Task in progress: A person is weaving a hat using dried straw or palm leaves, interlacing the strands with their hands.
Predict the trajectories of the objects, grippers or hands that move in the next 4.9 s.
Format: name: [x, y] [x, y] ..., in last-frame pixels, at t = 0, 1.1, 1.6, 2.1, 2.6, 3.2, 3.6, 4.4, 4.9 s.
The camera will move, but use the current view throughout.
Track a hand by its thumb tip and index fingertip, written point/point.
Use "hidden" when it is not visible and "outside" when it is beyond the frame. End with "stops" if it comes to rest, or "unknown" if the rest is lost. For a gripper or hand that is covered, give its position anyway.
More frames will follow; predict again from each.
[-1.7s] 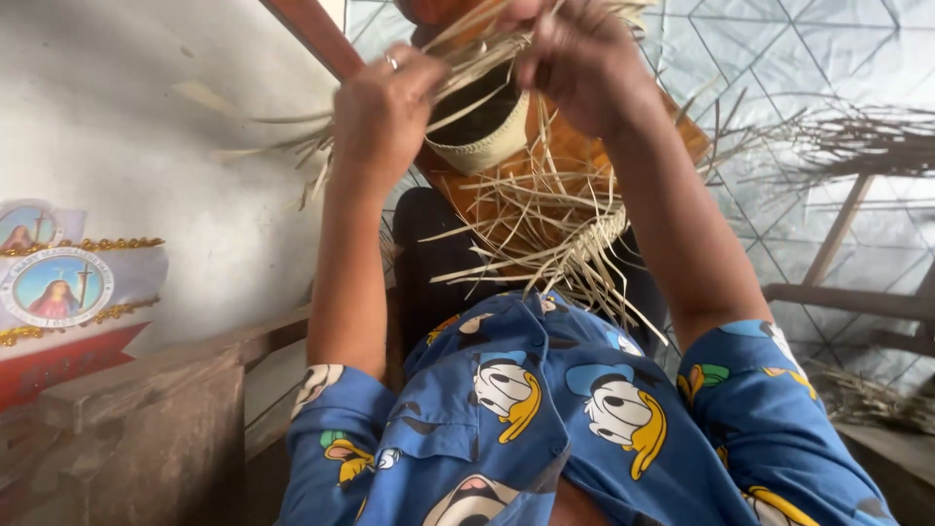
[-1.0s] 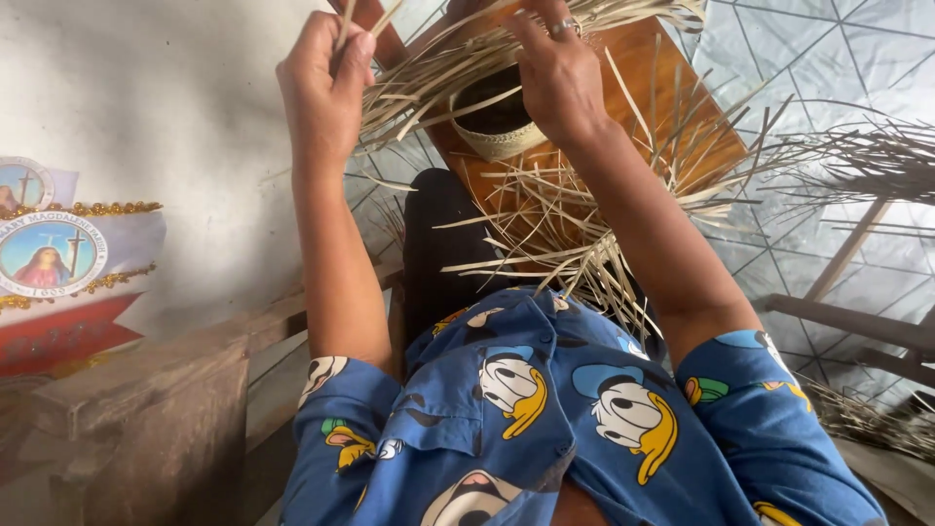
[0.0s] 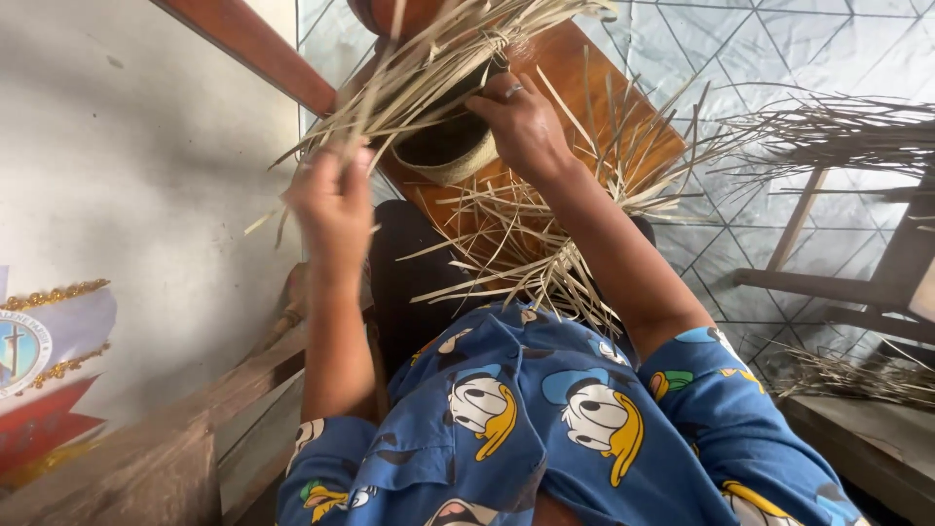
bundle of dried straw strips: [438, 66] [412, 57] [368, 186] stops
partly woven straw hat with loose strands: [573, 251] [573, 251] [573, 251] [589, 245] [623, 242] [623, 242] [623, 242] [623, 242] [596, 249]
single long straw strip: [373, 91] [622, 152] [724, 189] [599, 218] [641, 228] [688, 253] [702, 249] [728, 228] [582, 240]
left hand: [360, 152]/[364, 146] [425, 65]/[439, 31] [568, 190]/[573, 179] [589, 231]/[578, 236] [526, 217]/[515, 243] [554, 144]/[532, 171] [700, 278]/[701, 268] [536, 210]/[539, 228] [548, 231]/[567, 230]
right hand: [474, 96]/[480, 105] [618, 160]/[614, 171] [708, 198]/[690, 215] [598, 230]/[594, 217] [778, 202]/[777, 186] [699, 267]/[702, 271] [747, 233]/[753, 232] [740, 246]/[736, 237] [609, 247]/[607, 245]

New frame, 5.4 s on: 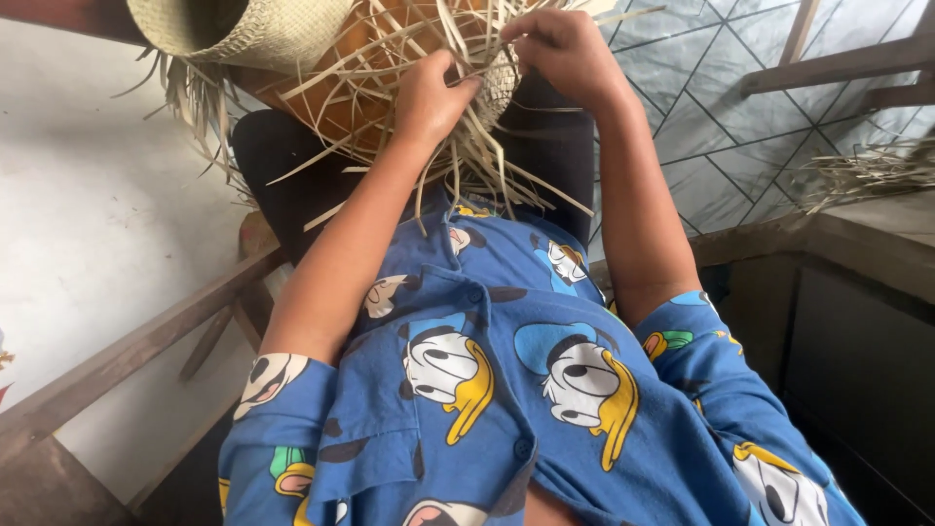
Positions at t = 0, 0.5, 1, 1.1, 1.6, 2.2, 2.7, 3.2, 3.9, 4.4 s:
partly woven straw hat with loose strands: [489, 85] [492, 101] [494, 79] [491, 80] [493, 83] [493, 83] [465, 101] [479, 96] [478, 104] [481, 88]
single long straw strip: [475, 70] [400, 53] [591, 88] [635, 17] [588, 59] [471, 34] [434, 98] [399, 57] [341, 64] [375, 64]
left hand: [480, 79]/[461, 88] [473, 87]/[471, 85] [466, 69]/[463, 89] [453, 44]/[441, 84] outside [354, 9]/[359, 25] [408, 104]/[396, 124] [324, 70]/[336, 88] [105, 52]/[112, 41] [137, 94]/[142, 98]
right hand: [519, 47]/[504, 43] [468, 78]/[448, 60] [598, 17]/[606, 22] [681, 10]/[657, 12] outside/[674, 20] [527, 46]/[500, 42] [455, 87]/[463, 88] [475, 122]/[472, 119] [486, 109]/[473, 101] [490, 115]/[479, 105]

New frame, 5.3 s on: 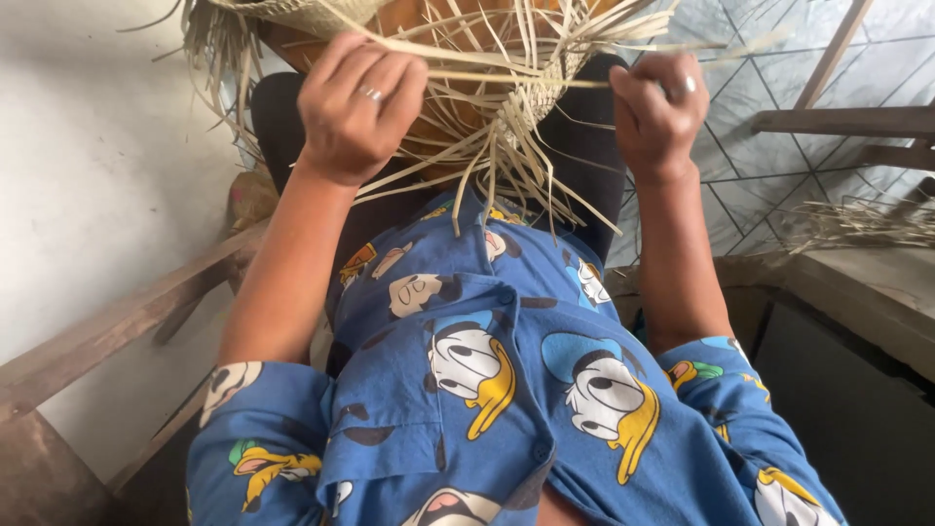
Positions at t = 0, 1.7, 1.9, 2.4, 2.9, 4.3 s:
single long straw strip: [504, 77] [430, 35] [458, 33] hidden hidden hidden
left hand: [427, 48]/[423, 59] [509, 82]/[485, 101] [513, 78]/[498, 94] [460, 106]/[474, 94] [426, 118]/[434, 122] [506, 73]/[504, 73]

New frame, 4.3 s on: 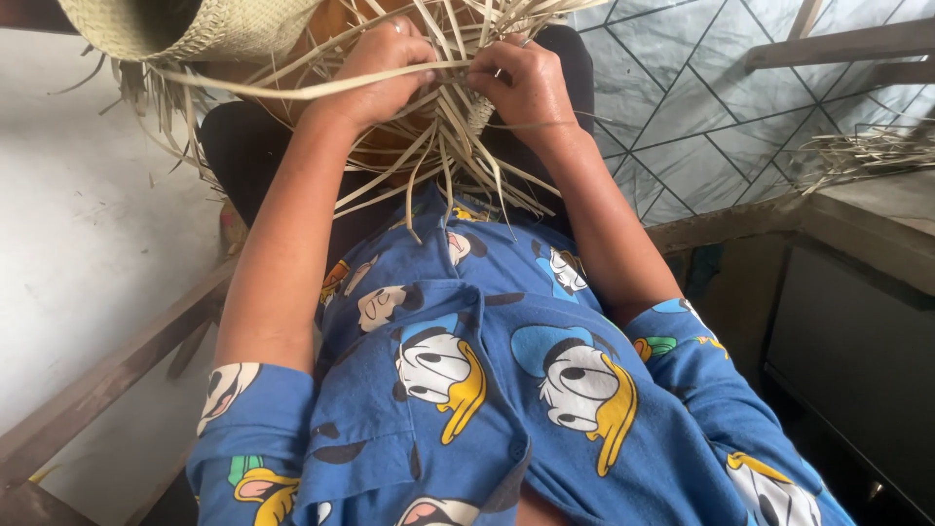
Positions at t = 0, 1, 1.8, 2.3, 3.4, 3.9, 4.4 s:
partly woven straw hat with loose strands: [467, 99] [477, 84] [474, 102] [480, 90] [469, 100] [470, 100] [485, 82]
left hand: [436, 77]/[435, 77] [441, 75]/[420, 110] [453, 90]/[461, 81] [453, 98]/[478, 81] [448, 80]/[451, 85] [451, 78]/[455, 83] [445, 84]/[450, 89]
right hand: [468, 78]/[473, 77] [586, 32]/[581, 31] [476, 65]/[472, 62] [469, 4]/[470, 17] [460, 70]/[459, 66] [462, 68]/[466, 69] [514, 77]/[503, 66]

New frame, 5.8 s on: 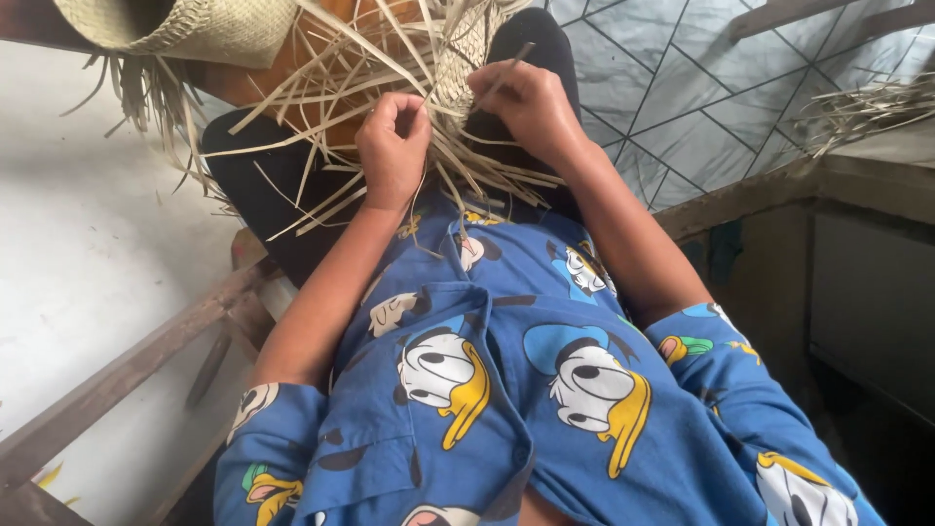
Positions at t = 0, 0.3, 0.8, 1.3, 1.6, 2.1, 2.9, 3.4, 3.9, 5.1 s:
left hand: [419, 110]/[420, 110] [424, 104]/[420, 108] [417, 94]/[414, 111] [421, 92]/[419, 89] [422, 93]/[420, 98] [407, 85]/[394, 120] [406, 93]/[407, 99] [416, 83]/[418, 89] [415, 78]/[420, 82] [409, 74]/[403, 99]
right hand: [485, 100]/[472, 92] [442, 104]/[419, 107] [410, 69]/[401, 64] [414, 87]/[411, 77] [446, 96]/[442, 96] [447, 111]/[437, 117] [398, 30]/[413, 33] [417, 59]/[419, 59] [440, 90]/[447, 92] [433, 41]/[435, 36]

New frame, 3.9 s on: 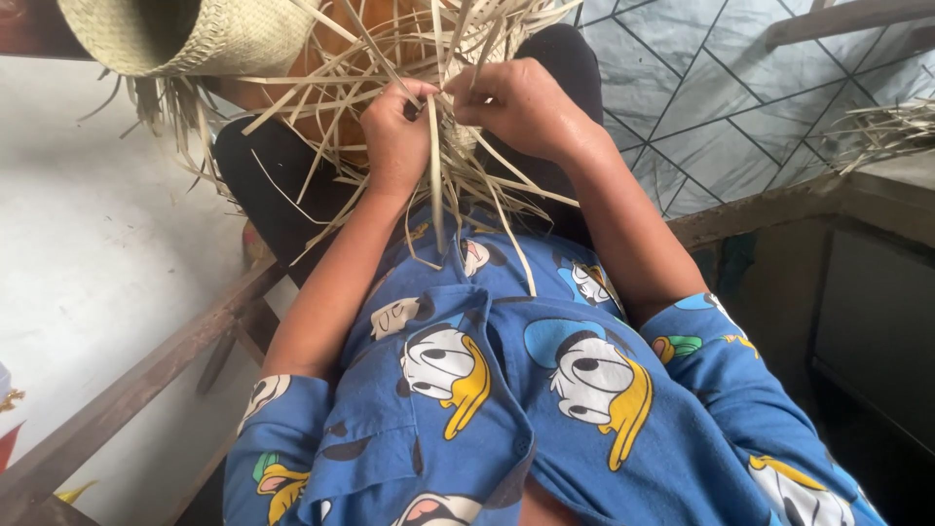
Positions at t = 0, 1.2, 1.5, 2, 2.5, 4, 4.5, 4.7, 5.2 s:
partly woven straw hat with loose strands: [459, 105] [464, 102] [459, 103] [464, 89] [464, 76] [468, 89] [458, 92] stops
left hand: [433, 95]/[437, 101] [427, 90]/[419, 117] [429, 78]/[430, 95] [436, 80]/[422, 96] [435, 94]/[428, 92] [437, 105]/[416, 115] [392, 108]/[403, 102] [406, 102]/[392, 124] [438, 92]/[430, 101]
right hand: [458, 115]/[465, 118] [453, 73]/[456, 69] [460, 73]/[472, 93] [466, 127]/[467, 126] [452, 129]/[450, 123] [381, 192]/[344, 204] [478, 66]/[466, 65] [462, 69]/[449, 66] [423, 53]/[408, 45]

